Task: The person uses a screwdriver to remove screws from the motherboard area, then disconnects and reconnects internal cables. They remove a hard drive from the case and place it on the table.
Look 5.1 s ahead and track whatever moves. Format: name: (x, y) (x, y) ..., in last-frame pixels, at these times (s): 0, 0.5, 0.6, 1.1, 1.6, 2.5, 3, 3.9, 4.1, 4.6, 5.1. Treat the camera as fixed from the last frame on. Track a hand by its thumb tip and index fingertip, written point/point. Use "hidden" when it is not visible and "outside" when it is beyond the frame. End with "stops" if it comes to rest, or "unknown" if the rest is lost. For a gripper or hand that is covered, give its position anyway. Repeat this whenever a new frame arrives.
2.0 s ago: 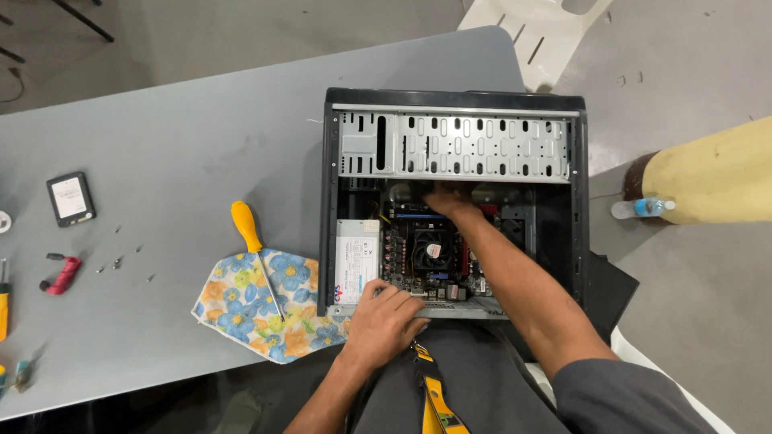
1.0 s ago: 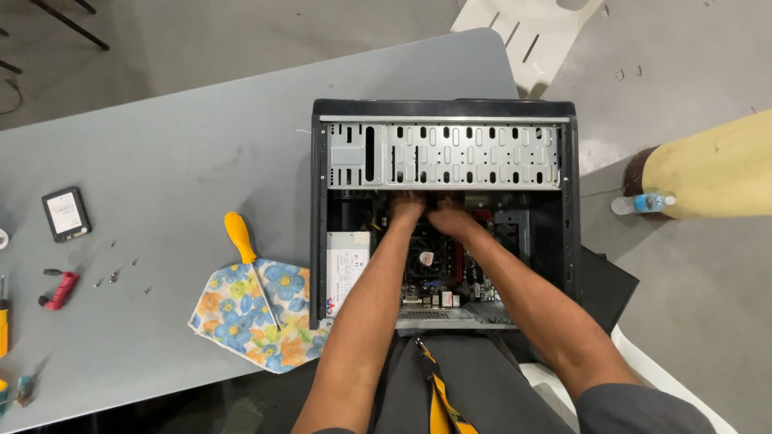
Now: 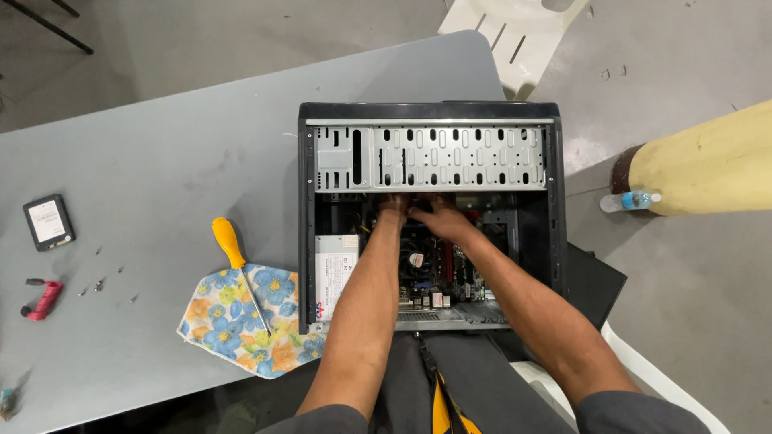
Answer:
left hand: (420, 205)/(417, 207) (411, 209)/(410, 214) (414, 210)/(413, 218) (418, 211)/(415, 217) (412, 204)/(414, 213) (427, 212)/(420, 214) (406, 217)/(407, 215) (410, 218)/(413, 218) (408, 214)/(411, 213) (408, 207)/(409, 206) (408, 204)/(408, 203)
right hand: (404, 213)/(425, 204) (433, 199)/(439, 212) (427, 202)/(438, 209) (426, 202)/(435, 203) (423, 219)/(424, 202) (426, 198)/(443, 204) (429, 205)/(431, 191) (427, 212)/(433, 201) (431, 213)/(434, 206) stops

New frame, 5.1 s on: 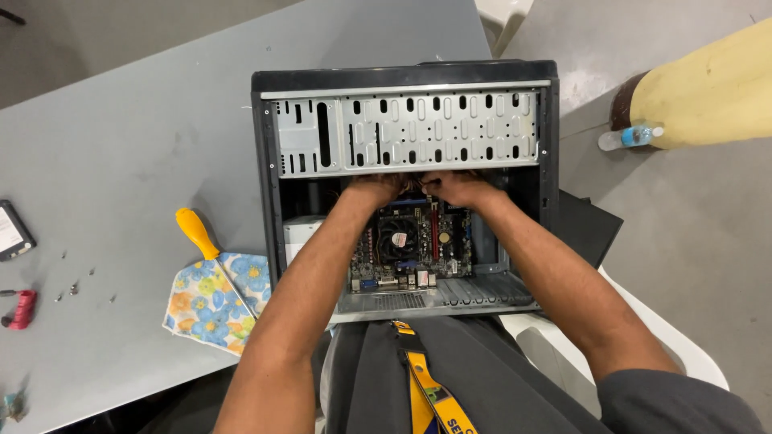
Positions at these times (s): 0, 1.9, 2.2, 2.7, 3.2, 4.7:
black computer case: (408, 193) hidden (433, 64) (435, 65) (447, 135) (422, 170)
bundle of thin colored wires with connectors: hidden (494, 203) (494, 203) (516, 175) (540, 221) (496, 220)
right hand: (421, 187)/(422, 182) (453, 210)/(443, 206) (463, 180)/(454, 177) (523, 190)/(527, 183) (517, 225)/(539, 234) (497, 224)/(485, 213)

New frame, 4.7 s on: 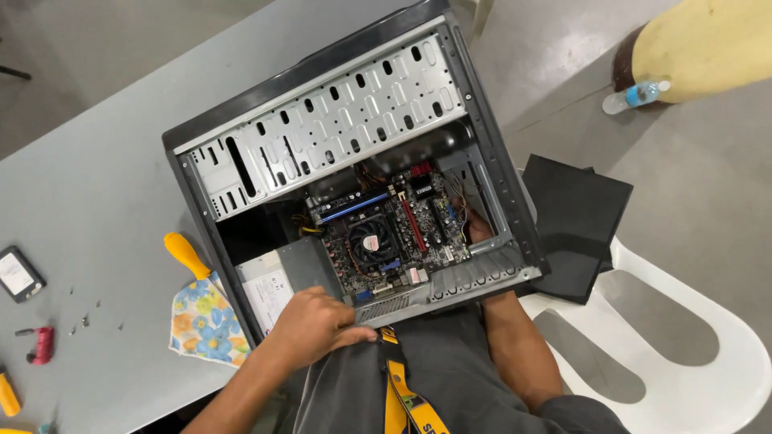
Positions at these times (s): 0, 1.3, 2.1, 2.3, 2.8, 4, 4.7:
bundle of thin colored wires with connectors: (464, 203) (443, 181) (431, 173) (429, 174) (415, 188) (423, 188) (424, 181)
left hand: (377, 340)/(336, 338) (444, 167)/(441, 169) (432, 155)/(435, 163) (427, 144)/(429, 157) (404, 202)/(410, 202) (409, 207)/(415, 208) (414, 203)/(418, 205)
right hand: (466, 206)/(451, 199) (534, 211)/(530, 210) (430, 187)/(438, 184) (411, 194)/(433, 190) (418, 200)/(418, 197) (417, 209)/(422, 197) (420, 197)/(434, 180)

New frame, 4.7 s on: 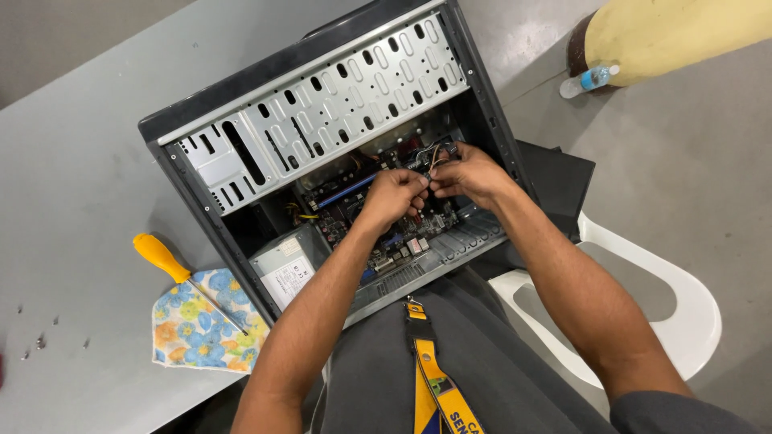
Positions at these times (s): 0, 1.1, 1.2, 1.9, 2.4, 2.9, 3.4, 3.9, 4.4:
black computer case: (340, 169) (340, 169) (340, 169) (359, 183) (362, 183) (362, 182) (356, 175) stops
bundle of thin colored wires with connectors: (433, 159) (447, 153) (448, 154) (428, 152) (427, 151) (424, 150) (428, 166) (422, 170) (426, 164)
left hand: (426, 181)/(427, 184) (358, 180)/(361, 174) (304, 196)/(306, 190) (248, 223)/(192, 213) (248, 222)/(191, 212) (244, 223)/(190, 211) (249, 224)/(200, 211) (248, 226)/(200, 214) (243, 228)/(201, 216)
right hand: (431, 175)/(441, 158) (459, 165)/(466, 164) (462, 166)/(468, 162) (438, 170)/(437, 169) (433, 169)/(441, 163) (443, 170)/(441, 161) (440, 160)/(425, 155) (417, 177)/(418, 173) (421, 166)/(432, 166)

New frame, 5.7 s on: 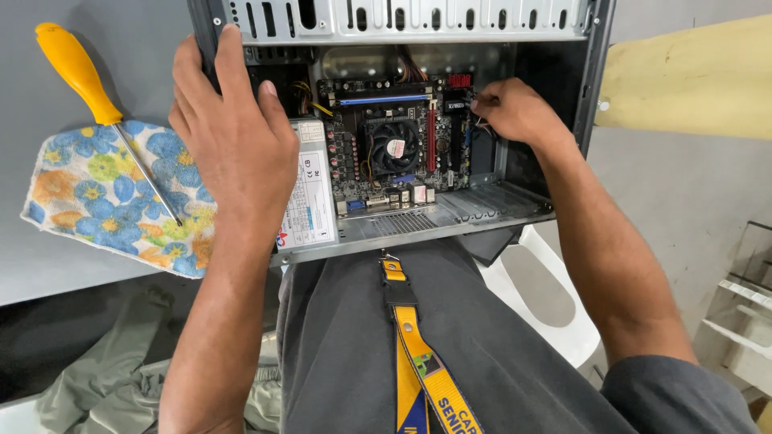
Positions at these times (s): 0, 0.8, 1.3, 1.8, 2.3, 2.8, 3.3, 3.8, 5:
black computer case: (404, 87) (404, 89) (402, 94) (393, 98) (392, 99) (391, 100) (393, 100) (389, 98) (398, 95)
right hand: (473, 104)/(478, 107) (475, 110)/(476, 108) (481, 120)/(473, 113) (486, 127)/(477, 114) (481, 124)/(475, 105) (482, 123)/(475, 109) (482, 121)/(475, 106) (469, 126)/(477, 112) (469, 112)/(472, 110)

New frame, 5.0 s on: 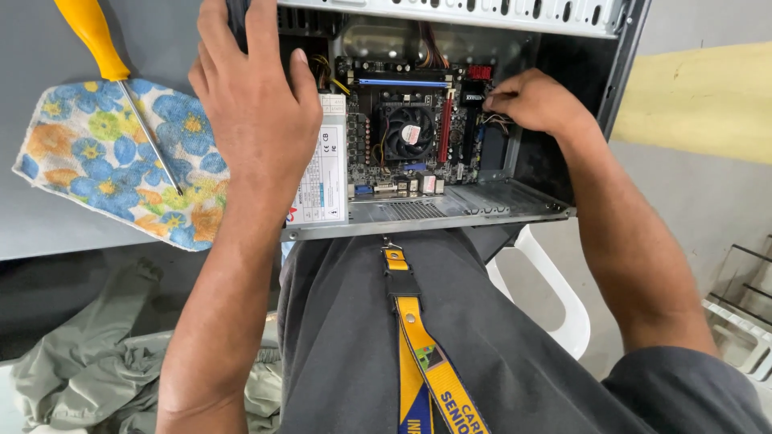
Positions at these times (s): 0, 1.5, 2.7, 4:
black computer case: (425, 75) (409, 89) (405, 93) (407, 85)
left hand: (293, 46)/outside (290, 52)/(269, 10) (283, 50)/(274, 33) (280, 50)/(267, 5)
right hand: (485, 105)/(487, 105) (490, 125)/(503, 132) (478, 121)/(510, 112) (489, 140)/(487, 131)

